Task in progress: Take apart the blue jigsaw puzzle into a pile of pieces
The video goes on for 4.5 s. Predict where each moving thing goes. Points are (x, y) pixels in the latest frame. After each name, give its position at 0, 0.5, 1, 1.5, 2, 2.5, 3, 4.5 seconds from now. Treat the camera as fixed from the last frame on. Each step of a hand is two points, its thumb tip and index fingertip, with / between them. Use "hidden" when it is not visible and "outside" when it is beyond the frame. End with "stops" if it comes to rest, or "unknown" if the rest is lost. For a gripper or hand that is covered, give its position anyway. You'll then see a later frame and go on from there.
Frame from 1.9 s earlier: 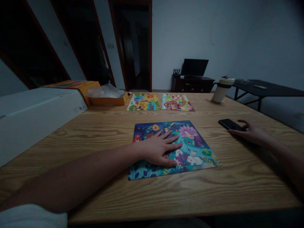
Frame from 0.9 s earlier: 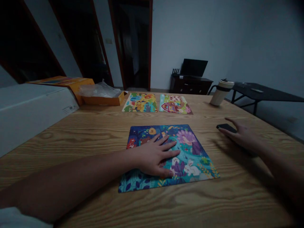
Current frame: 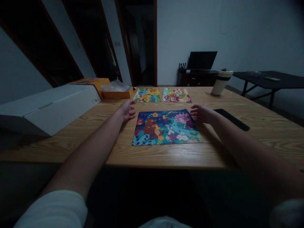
blue jigsaw puzzle: (166, 127) (167, 126) (166, 128) (163, 136) stops
purple peacock puzzle pieces: (183, 117) (184, 115) (184, 114) (185, 106) (181, 106) (175, 108) (172, 112) (166, 114)
dark blue and red puzzle corner pieces: (142, 118) (142, 115) (142, 116) (141, 110) (147, 111) hidden hidden hidden
left hand: (136, 101)/(136, 103) (141, 106)/(140, 107) (144, 113)/(143, 108) (143, 105)/(140, 100) (150, 106)/(149, 104) (162, 117)/(161, 110) (165, 121)/(166, 119) (160, 113)/(158, 112)
right hand: (190, 109)/(191, 110) (187, 109)/(184, 112) (183, 113)/(182, 113) (185, 106)/(184, 100) (181, 105)/(181, 102) (175, 108)/(174, 105) (173, 110)/(170, 108) (170, 116)/(169, 116)

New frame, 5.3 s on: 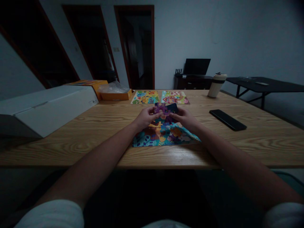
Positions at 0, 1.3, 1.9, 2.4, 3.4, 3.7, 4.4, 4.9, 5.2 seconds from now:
purple peacock puzzle pieces: (164, 113) (167, 115) (165, 115) (164, 116) (184, 116) (185, 118) (185, 117) stops
left hand: (164, 115)/(162, 112) (167, 120)/(164, 115) (168, 120)/(165, 118) (167, 123)/(167, 116) (153, 127)/(154, 121) (153, 127)/(154, 122) (154, 119)/(152, 123) (150, 113)/(149, 117) (153, 118)/(154, 117)
right hand: (169, 114)/(168, 113) (171, 111)/(172, 117) (170, 112)/(172, 120) (166, 117)/(165, 119) (182, 115)/(184, 116) (183, 116)/(187, 117) (184, 116)/(186, 119) (169, 121)/(168, 113) (158, 126)/(157, 121)

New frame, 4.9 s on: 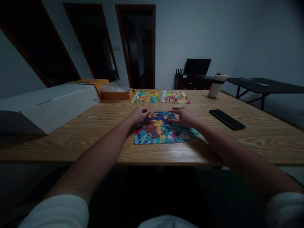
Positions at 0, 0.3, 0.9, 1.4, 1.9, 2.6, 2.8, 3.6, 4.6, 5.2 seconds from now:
left hand: (151, 111)/(150, 115) (154, 116)/(155, 115) (157, 125)/(156, 118) (154, 124)/(157, 116) (152, 125)/(157, 116) (152, 112)/(149, 108) (153, 113)/(150, 110) (153, 111)/(149, 108) (151, 122)/(152, 117) (146, 116)/(145, 113)
right hand: (169, 120)/(168, 112) (158, 124)/(157, 119) (159, 121)/(157, 118) (159, 120)/(157, 116) (162, 119)/(159, 118) (160, 122)/(156, 114) (158, 122)/(154, 118) (158, 114)/(159, 118) (160, 123)/(160, 122) (171, 113)/(172, 113)

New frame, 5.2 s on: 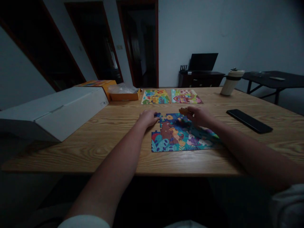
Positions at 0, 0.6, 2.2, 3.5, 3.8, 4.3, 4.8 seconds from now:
blue jigsaw puzzle: (181, 134) (184, 136) (178, 132) (186, 163) (186, 163) (176, 143) (173, 142)
purple peacock puzzle pieces: hidden hidden (203, 119) (222, 129) stops
teal puzzle corner pieces: hidden hidden (202, 140) (217, 178) (213, 175) (202, 148) (200, 139)
dark blue strip of puzzle pieces: hidden hidden hidden (190, 139) (190, 139) (186, 128) (181, 124)
left hand: (159, 118)/(157, 115) (175, 116)/(176, 115) (164, 131)/(166, 122) (173, 181)/(179, 159) (174, 179)/(179, 158) (176, 157)/(176, 144) (176, 156)/(173, 137)
right hand: (187, 114)/(187, 114) (182, 120)/(175, 117) (197, 109)/(196, 107) (232, 181)/(216, 174) (225, 173)/(215, 167) (211, 141)/(208, 140) (202, 131)/(196, 133)

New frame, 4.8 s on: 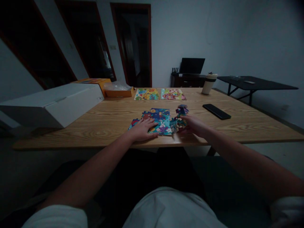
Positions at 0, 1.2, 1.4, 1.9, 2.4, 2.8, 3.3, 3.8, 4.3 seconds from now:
teal puzzle corner pieces: (178, 124) (180, 114) (180, 109) (164, 110) (163, 108) (164, 107) (166, 106) (167, 108) (179, 102)
left hand: (159, 136)/(159, 124) (159, 135)/(158, 124) (158, 128)/(156, 121) (167, 105)/(165, 105) (162, 102)/(160, 102) (163, 104)/(160, 103) (165, 107)/(164, 105) unknown
right hand: (179, 118)/(176, 120) (182, 114)/(180, 114) (181, 108)/(178, 109) (166, 110)/(166, 112) (168, 111)/(167, 107) (170, 107)/(170, 101) (170, 105)/(171, 104) (172, 105)/(171, 103) (179, 102)/(179, 97)

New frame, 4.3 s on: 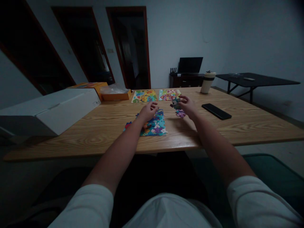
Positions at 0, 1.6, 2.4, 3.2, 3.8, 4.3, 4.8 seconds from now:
blue jigsaw puzzle: (154, 125) (150, 127) (149, 129) (150, 132) stops
dark blue strip of puzzle pieces: hidden (161, 116) (158, 116) (155, 113) (156, 108) (156, 108) (155, 110)
left hand: (159, 108)/(158, 105) (147, 113)/(146, 113) (146, 115)/(147, 112) (143, 114)/(146, 110) (153, 112)/(155, 111) (157, 120)/(159, 116) (157, 119)/(159, 116)
right hand: (177, 104)/(177, 98) (152, 108)/(157, 108) (155, 117)/(155, 115) (153, 115)/(152, 112) (153, 110)/(153, 106) (156, 100)/(156, 105) (154, 107)/(156, 105)

